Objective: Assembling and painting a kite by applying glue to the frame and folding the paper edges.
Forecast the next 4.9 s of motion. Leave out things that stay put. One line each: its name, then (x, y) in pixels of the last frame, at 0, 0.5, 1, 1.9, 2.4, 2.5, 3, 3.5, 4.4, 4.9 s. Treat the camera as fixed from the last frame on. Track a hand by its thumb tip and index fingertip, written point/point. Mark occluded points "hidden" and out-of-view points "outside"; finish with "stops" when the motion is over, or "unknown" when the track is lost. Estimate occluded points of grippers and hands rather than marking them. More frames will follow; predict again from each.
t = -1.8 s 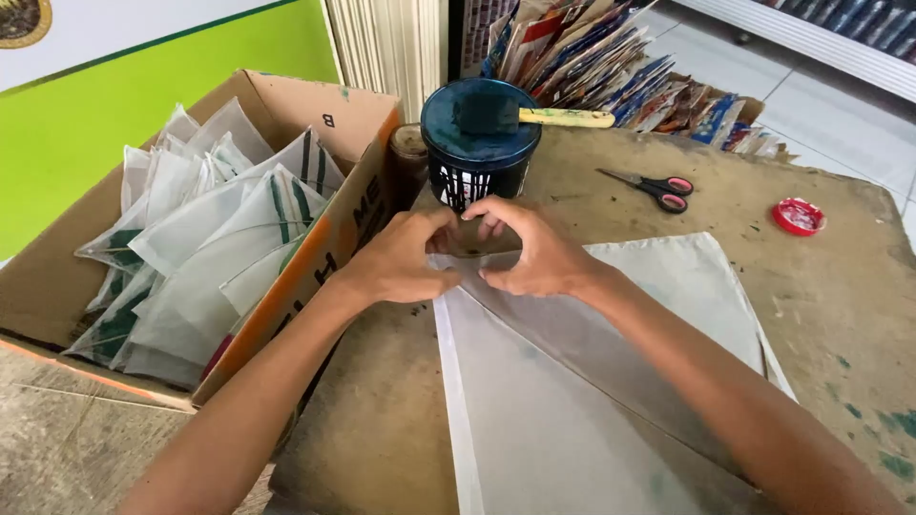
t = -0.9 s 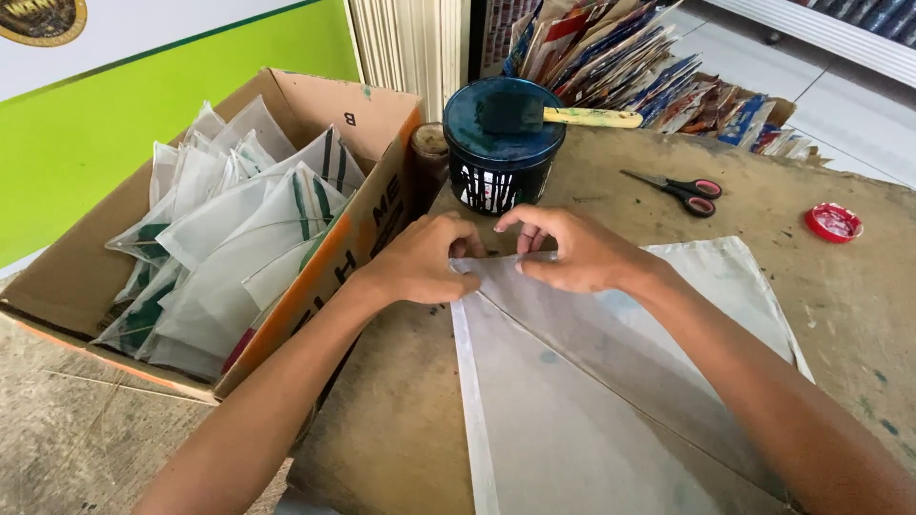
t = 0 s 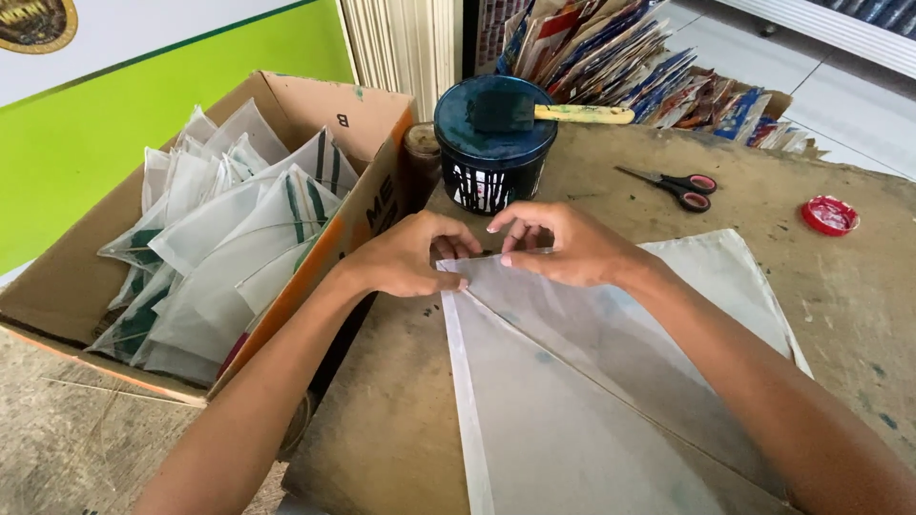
white paper kite with bamboo frame: (633, 401) (630, 401) (631, 403) (628, 402) (631, 407) (629, 405) (630, 410) (645, 418) (651, 424) (652, 424)
left hand: (470, 285)/(481, 259) (468, 285)/(481, 260) (467, 285)/(477, 267) (465, 282)/(482, 282) (462, 283)/(473, 273) (461, 284)/(469, 270) (465, 296)/(477, 272) (537, 282)/(535, 258) (561, 277)/(569, 259) (558, 274)/(560, 269)
right hand: (505, 262)/(489, 231) (505, 264)/(492, 229) (513, 268)/(491, 231) (516, 270)/(481, 239) (526, 285)/(468, 223) (524, 284)/(469, 219) (546, 284)/(499, 206) (574, 284)/(553, 204) (600, 269)/(577, 211) (607, 270)/(584, 226)

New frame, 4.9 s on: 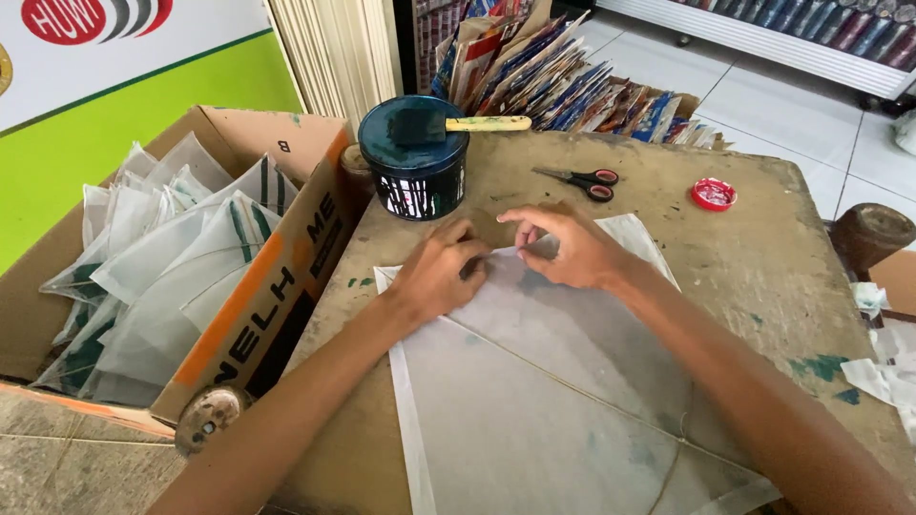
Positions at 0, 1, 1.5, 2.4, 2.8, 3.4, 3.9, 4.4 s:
left hand: (484, 265)/(486, 261) (479, 267)/(484, 267) (511, 275)/(514, 247) (594, 247)/(586, 233) (582, 249)/(582, 238) (583, 260)/(617, 244) (580, 277)/(612, 249) (543, 278)/(579, 241)
right hand: (525, 258)/(500, 220) (536, 262)/(497, 223) (609, 257)/(586, 189) (634, 236)/(606, 197) (636, 239)/(615, 197) (656, 242)/(624, 202) (648, 249)/(610, 199) (645, 256)/(609, 195)

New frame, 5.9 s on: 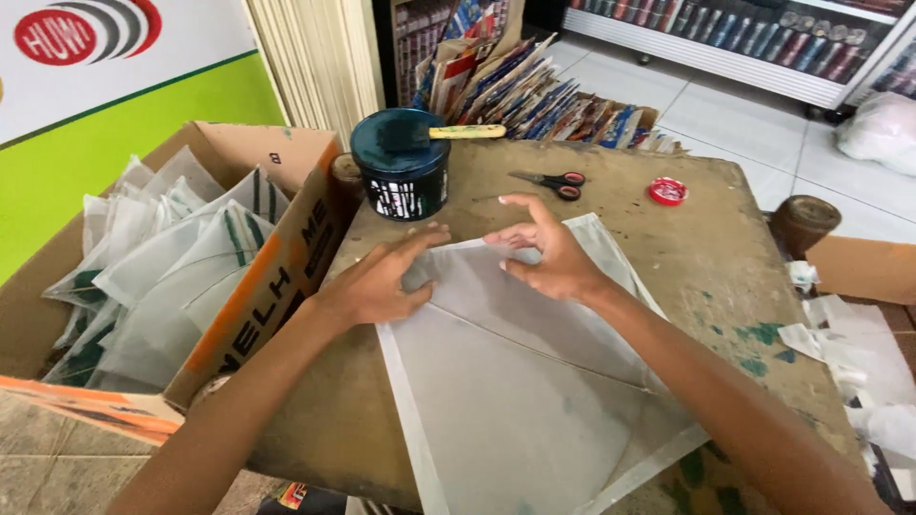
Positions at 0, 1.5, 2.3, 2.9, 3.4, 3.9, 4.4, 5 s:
white paper kite with bamboo frame: (530, 352) (526, 344) (617, 348) (554, 210) (618, 297) (563, 346) (532, 334) (536, 330)
left hand: (430, 283)/(449, 235) (689, 368)/(690, 350) (752, 234)/(773, 226) unknown
right hand: (505, 267)/(501, 200) (710, 368)/(703, 312) (874, 285)/outside outside (899, 92)/outside (615, 241)/(622, 191) (581, 231)/(588, 196) (550, 248)/(548, 214)

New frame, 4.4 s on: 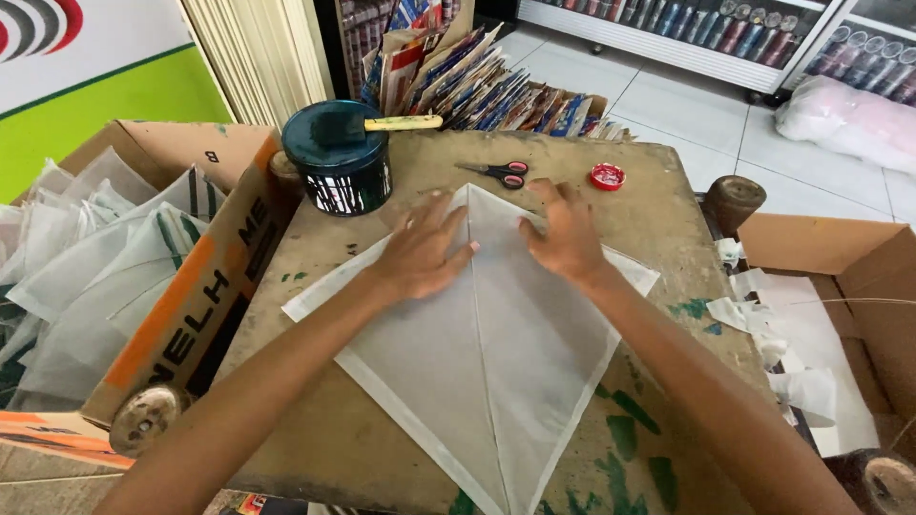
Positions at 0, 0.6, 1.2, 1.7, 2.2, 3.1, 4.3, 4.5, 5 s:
left hand: (477, 249)/(469, 211) (494, 270)/(477, 220) (490, 264)/(471, 216) (433, 272)/(420, 228) (504, 384)/(528, 333) (461, 297)/(445, 252) (472, 223)/(471, 200) (462, 229)/(461, 209) (387, 238)/(403, 228)
right hand: (522, 220)/(527, 185) (491, 239)/(487, 205) (493, 242)/(493, 205) (544, 257)/(546, 220) (504, 267)/(502, 228) (490, 274)/(496, 236) (476, 219)/(471, 181) (475, 220)/(474, 183) (525, 226)/(523, 186)

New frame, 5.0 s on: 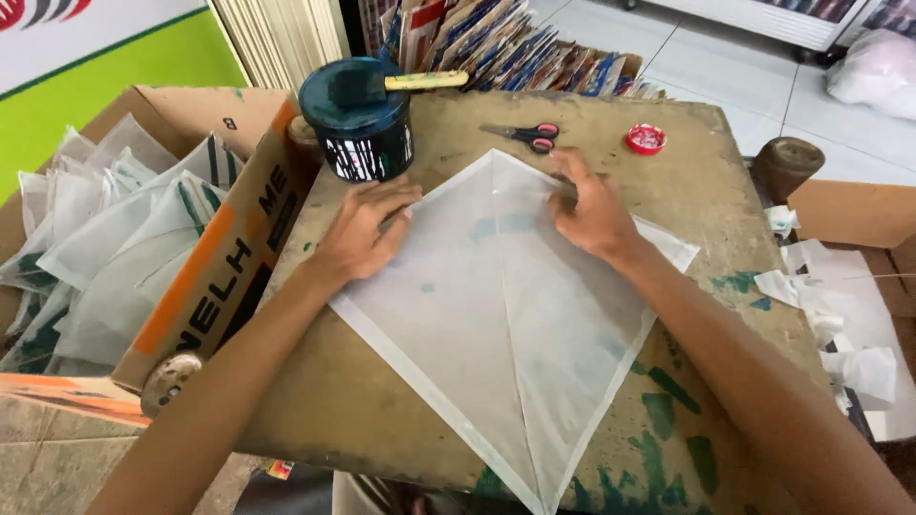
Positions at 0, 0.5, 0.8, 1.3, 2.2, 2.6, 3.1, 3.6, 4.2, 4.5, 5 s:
white paper kite with bamboo frame: (507, 305) (502, 309) (501, 308) (505, 313) (491, 308) (522, 317) (516, 294) (509, 287) (514, 283) (513, 284) (507, 285)
left hand: (406, 211)/(423, 201) (470, 195)/(478, 189) (465, 195)/(473, 195) (472, 180)/(474, 178) (570, 167)/(577, 171) (512, 158)/(510, 177) (385, 215)/(388, 207) (393, 249)/(361, 216) (410, 264)/(362, 222) (413, 241)/(356, 192) (382, 225)/(345, 202)
right hand: (552, 198)/(550, 155) (556, 194)/(538, 157) (554, 196)/(537, 160) (579, 190)/(563, 163) (614, 207)/(604, 158) (602, 190)/(584, 144) (484, 169)/(464, 145) (454, 172)/(436, 151) (452, 188)/(438, 166) (452, 194)/(438, 171) (444, 204)/(432, 178)

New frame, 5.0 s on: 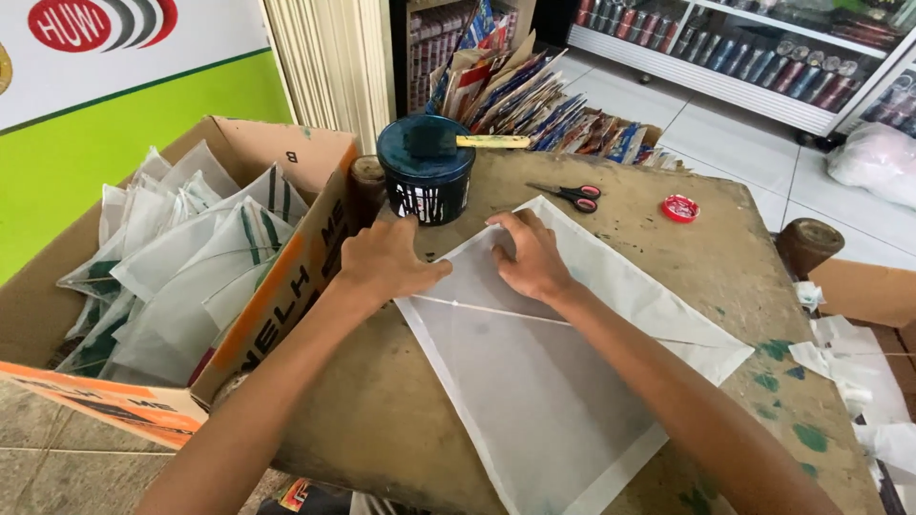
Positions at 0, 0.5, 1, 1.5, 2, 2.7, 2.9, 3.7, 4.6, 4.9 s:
foam brush with yellow handle: (467, 142) (467, 142) (465, 136) (517, 136) (536, 217) (494, 249) (484, 254) (451, 258) stops
left hand: (451, 265)/(412, 240) (443, 189)/(389, 134) (443, 180)/(379, 134) (442, 215)/(388, 156) (466, 305)/(407, 226) (465, 327)/(398, 269) (460, 328)/(394, 268) (463, 328)/(383, 265) stops
right hand: (498, 249)/(488, 224) (483, 127)/(496, 155) (480, 123)/(498, 117) (552, 115)/(547, 134) (569, 186)/(558, 204) (518, 226)/(516, 230) (502, 232)/(503, 230) (465, 243)/(463, 233) stops

